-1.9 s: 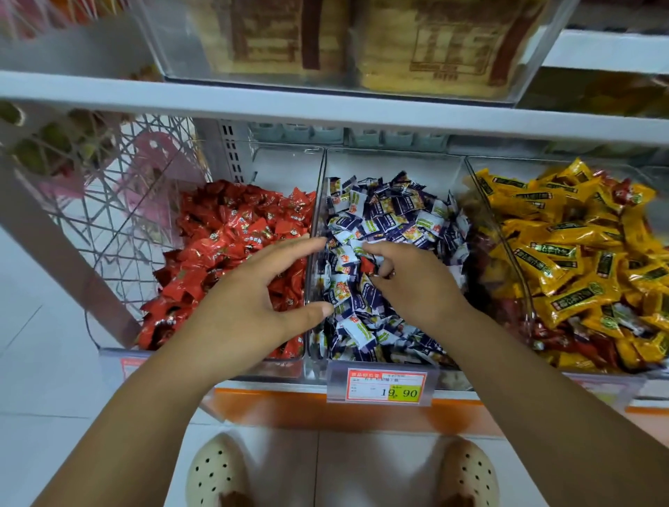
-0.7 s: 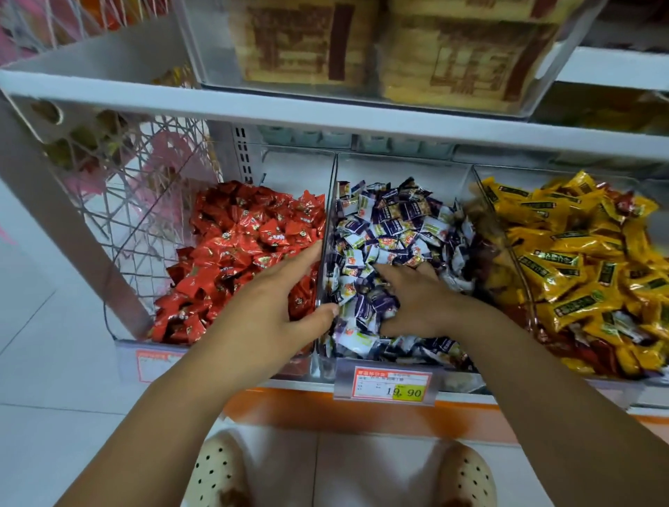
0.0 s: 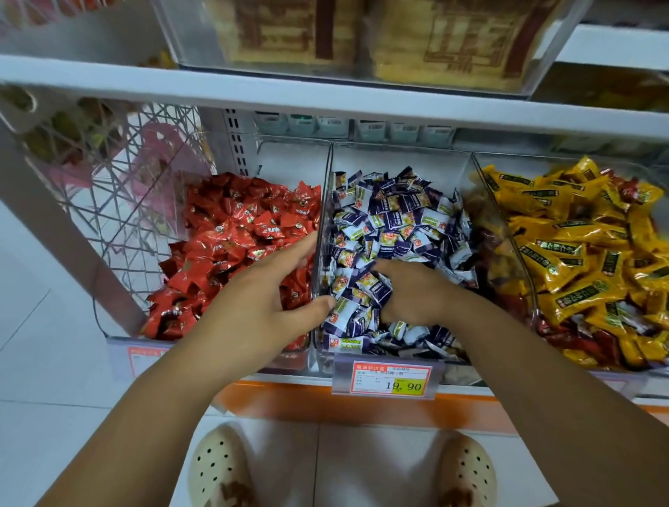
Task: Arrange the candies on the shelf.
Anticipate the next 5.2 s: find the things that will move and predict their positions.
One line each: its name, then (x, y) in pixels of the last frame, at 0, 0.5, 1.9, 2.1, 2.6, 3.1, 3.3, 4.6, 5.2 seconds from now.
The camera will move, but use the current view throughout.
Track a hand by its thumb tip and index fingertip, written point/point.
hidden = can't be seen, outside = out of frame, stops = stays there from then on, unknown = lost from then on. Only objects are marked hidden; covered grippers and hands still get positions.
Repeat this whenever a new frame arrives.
red wrapped candy: hidden (395, 281) (358, 321) (360, 314) hidden hidden hidden hidden hidden
left hand: (337, 298)/(332, 224) (337, 301)/(330, 224) (339, 315)/(332, 221) (336, 323)/(324, 223) (333, 314)/(317, 233) (332, 280)/(321, 210) (339, 285)/(332, 211) (331, 285)/(326, 213) (332, 286)/(328, 214)
right hand: (379, 312)/(364, 261) (387, 243)/(401, 218) (344, 336)/(333, 319) (346, 326)/(333, 315) (296, 174)/(289, 139) (387, 306)/(381, 281) (395, 294)/(391, 292) (384, 277)/(384, 298) (385, 269)/(376, 256)

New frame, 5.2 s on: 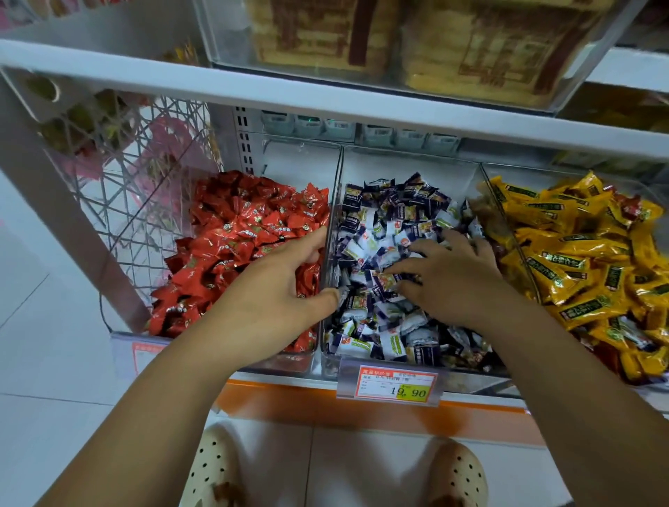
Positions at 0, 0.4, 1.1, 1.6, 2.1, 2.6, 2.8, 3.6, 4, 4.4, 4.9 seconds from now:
left hand: (342, 289)/(343, 217) (345, 289)/(348, 216) (341, 290)/(351, 221) (360, 291)/(359, 221) (349, 292)/(357, 220) (344, 288)/(356, 224) (343, 288)/(350, 219) (343, 288)/(328, 218) (345, 291)/(338, 219) (347, 293)/(344, 218) (345, 292)/(347, 222)
right hand: (391, 274)/(382, 260) (417, 275)/(428, 236) (416, 269)/(439, 242) (355, 296)/(365, 252) (436, 285)/(421, 257) (404, 287)/(402, 233) (413, 279)/(411, 226) (314, 180)/(312, 150) (366, 300)/(365, 267) (376, 289)/(367, 265) (392, 237)/(384, 234)

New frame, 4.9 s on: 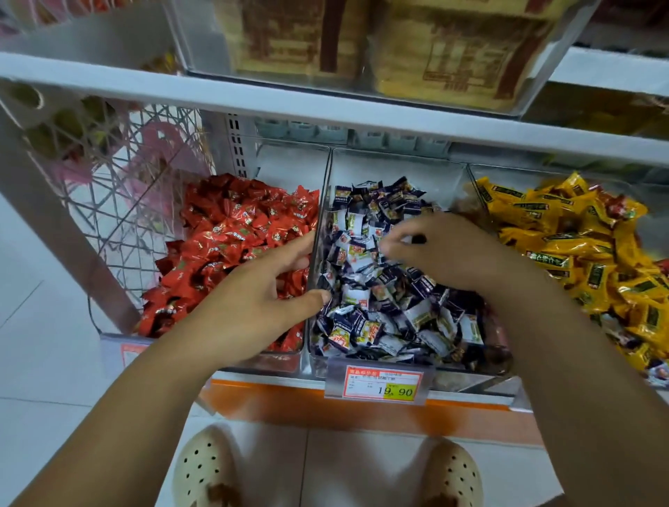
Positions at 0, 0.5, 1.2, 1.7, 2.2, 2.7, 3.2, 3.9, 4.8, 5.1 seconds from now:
red wrapped candy: hidden hidden (369, 206) (375, 209) (365, 182) hidden hidden hidden hidden hidden
red wrapped candy: hidden hidden hidden hidden hidden hidden hidden hidden (404, 217) (379, 194)
left hand: (330, 292)/(331, 224) (332, 291)/(326, 217) (332, 287)/(315, 220) (331, 288)/(318, 219) (330, 286)/(316, 219) (333, 285)/(318, 218) (333, 284)/(322, 215) (332, 290)/(321, 218) (329, 287)/(318, 221) (334, 285)/(323, 218)
right hand: (378, 238)/(372, 234) (369, 265)/(352, 270) (365, 279)/(355, 272) (384, 209)/(375, 199) (376, 181)/(377, 187) (367, 240)/(381, 215) (406, 218)/(399, 204) (410, 212)/(396, 216) (403, 228)/(389, 213) (372, 200)/(376, 195)

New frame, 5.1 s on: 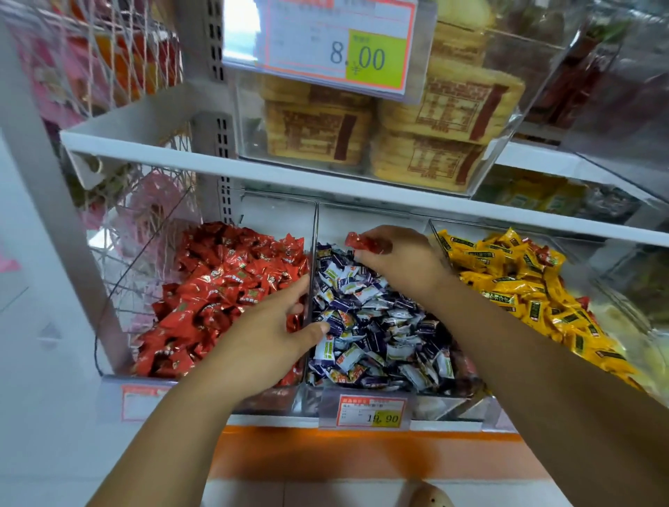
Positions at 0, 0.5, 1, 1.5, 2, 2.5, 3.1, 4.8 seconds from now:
right hand: (356, 248)/(358, 243) (370, 282)/(369, 264) (374, 264)/(363, 254) (382, 270)/(364, 264) (367, 253)/(363, 251) (331, 218)/(318, 213) (400, 279)/(379, 269) (394, 259)/(383, 270)

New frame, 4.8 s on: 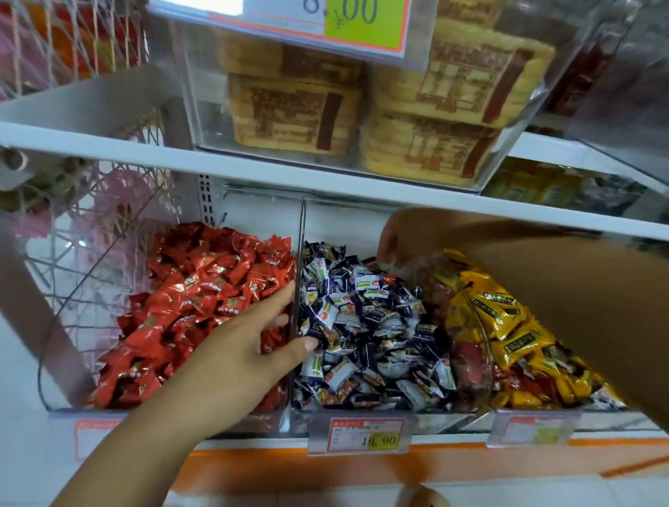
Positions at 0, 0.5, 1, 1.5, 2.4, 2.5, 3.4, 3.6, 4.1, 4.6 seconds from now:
right hand: (389, 259)/(377, 272) (380, 256)/(383, 256) (322, 228)/(323, 234) (370, 302)/(360, 278) (338, 257)/(333, 255) (338, 253)/(320, 255) (333, 259)/(333, 262) (323, 207)/(317, 220) (291, 315)/(295, 278) (372, 285)/(363, 267)

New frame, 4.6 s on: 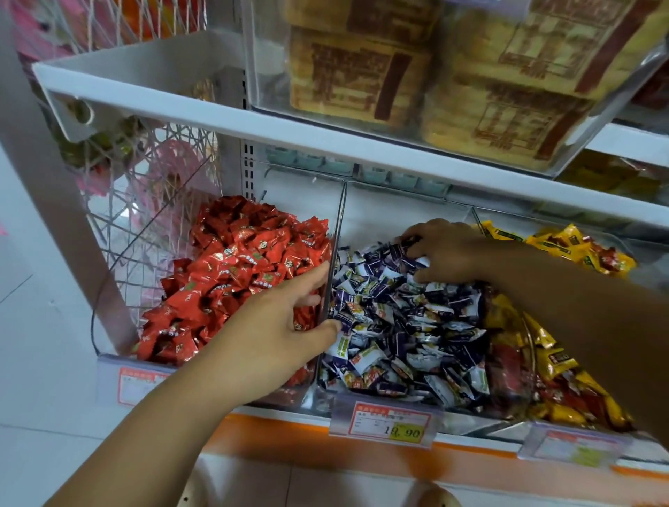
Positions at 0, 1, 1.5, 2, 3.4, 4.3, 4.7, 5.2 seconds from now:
handful of blue and white candies: hidden (344, 271) (406, 215) hidden hidden hidden hidden hidden
handful of blue and white candies: hidden hidden hidden hidden (380, 247) (374, 241) (404, 255) hidden
left hand: (343, 322)/(333, 248) (346, 323)/(354, 259) (346, 323)/(341, 248) (344, 322)/(342, 253) (346, 319)/(338, 248) (342, 322)/(346, 253) stops
right hand: (408, 275)/(399, 257) (351, 285)/(331, 260) (400, 238)/(397, 223) (401, 266)/(392, 240) (387, 247)/(382, 241) (371, 264)/(365, 234) (388, 251)/(382, 244) (397, 332)/(378, 280)

